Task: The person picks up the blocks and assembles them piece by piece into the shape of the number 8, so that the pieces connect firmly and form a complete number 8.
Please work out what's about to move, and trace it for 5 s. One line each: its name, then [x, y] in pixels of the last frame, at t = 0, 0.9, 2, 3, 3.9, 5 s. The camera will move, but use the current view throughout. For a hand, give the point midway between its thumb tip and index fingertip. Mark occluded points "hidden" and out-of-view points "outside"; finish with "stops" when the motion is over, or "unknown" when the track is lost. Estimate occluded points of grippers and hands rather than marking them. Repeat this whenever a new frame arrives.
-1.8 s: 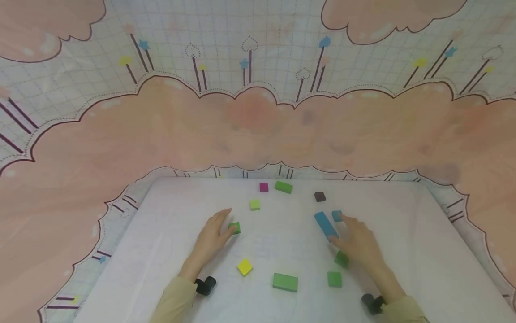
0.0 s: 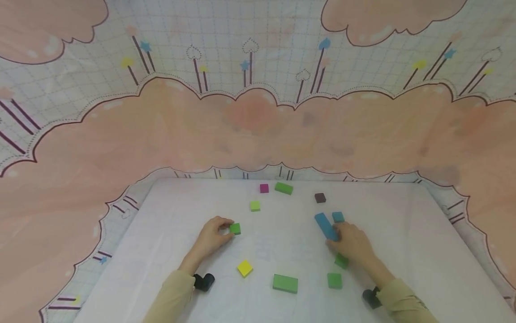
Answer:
long blue block: [327, 227] [327, 227] [325, 226] [318, 218] [306, 218] [291, 220]
green square block: [235, 229] [235, 229] [236, 229] [248, 228] [258, 227] [266, 231]
left hand: [228, 229] [229, 229] [229, 229] [242, 227] [252, 226] [260, 230]
right hand: [325, 235] [325, 235] [326, 232] [319, 223] [308, 224] [293, 223]

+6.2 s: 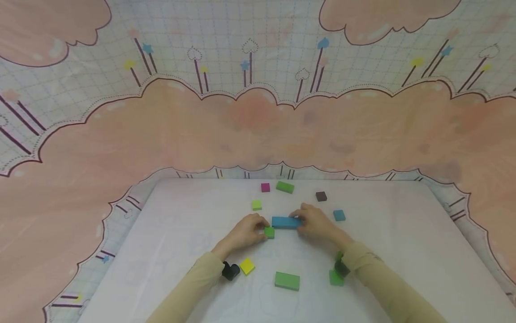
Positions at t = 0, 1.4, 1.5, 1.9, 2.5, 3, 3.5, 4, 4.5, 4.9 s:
right hand: [289, 223] [288, 223] [288, 223] [290, 223] [290, 223] [294, 218] [305, 217] [318, 220] [331, 228] [338, 237]

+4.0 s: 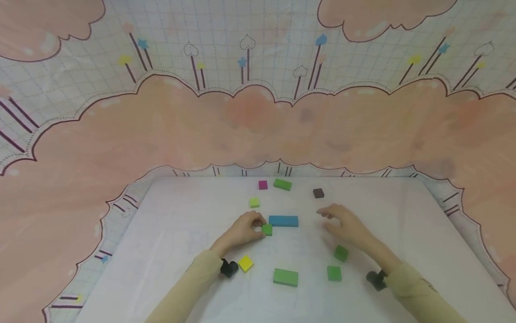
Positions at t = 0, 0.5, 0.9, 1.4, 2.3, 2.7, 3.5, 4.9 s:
green square block: [341, 253] [341, 253] [341, 253] [341, 253] [341, 253] [341, 253] [342, 254] [323, 237]
right hand: [315, 218] [328, 226] [335, 235] [338, 246] [339, 254] [339, 254] [339, 254] [322, 235]

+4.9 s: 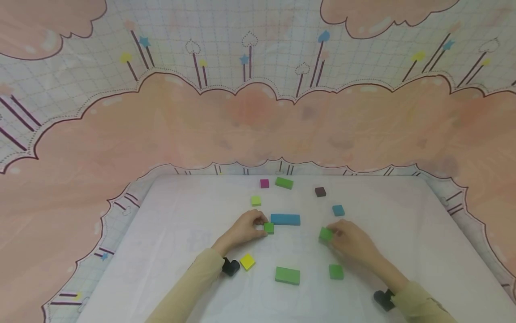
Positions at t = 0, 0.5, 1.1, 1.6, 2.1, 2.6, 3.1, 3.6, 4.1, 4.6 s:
green square block: [326, 235] [318, 229] [310, 227] [305, 227] stops
left hand: [262, 228] [262, 229] [262, 229] [262, 229] [262, 228] [263, 228] [262, 229] [255, 231] [249, 237] [242, 243]
right hand: [324, 233] [314, 228] [308, 225] [302, 226] stops

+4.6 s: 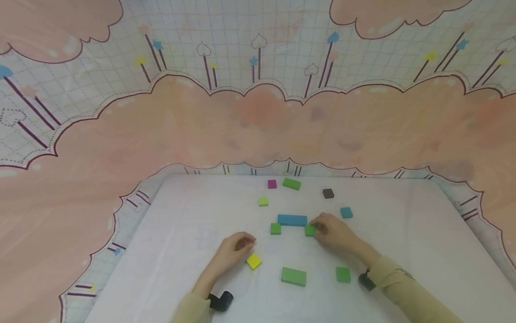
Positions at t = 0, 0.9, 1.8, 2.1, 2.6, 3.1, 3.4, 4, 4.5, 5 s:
yellow square block: [254, 261] [254, 261] [254, 261] [254, 262] [255, 261] [257, 259] [260, 256] [266, 253] [271, 248] [275, 245]
left hand: [249, 243] [249, 259] [248, 260] [249, 260] [250, 261] [251, 258] [254, 256] [260, 252] [264, 248] [268, 246]

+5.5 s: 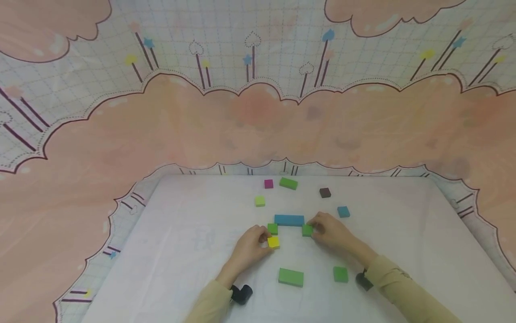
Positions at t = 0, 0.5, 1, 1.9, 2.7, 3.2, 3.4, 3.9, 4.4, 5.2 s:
right hand: [304, 230] [304, 230] [304, 230] [304, 230] [318, 235] [324, 245] [327, 249] [333, 262] [336, 270] [338, 273]

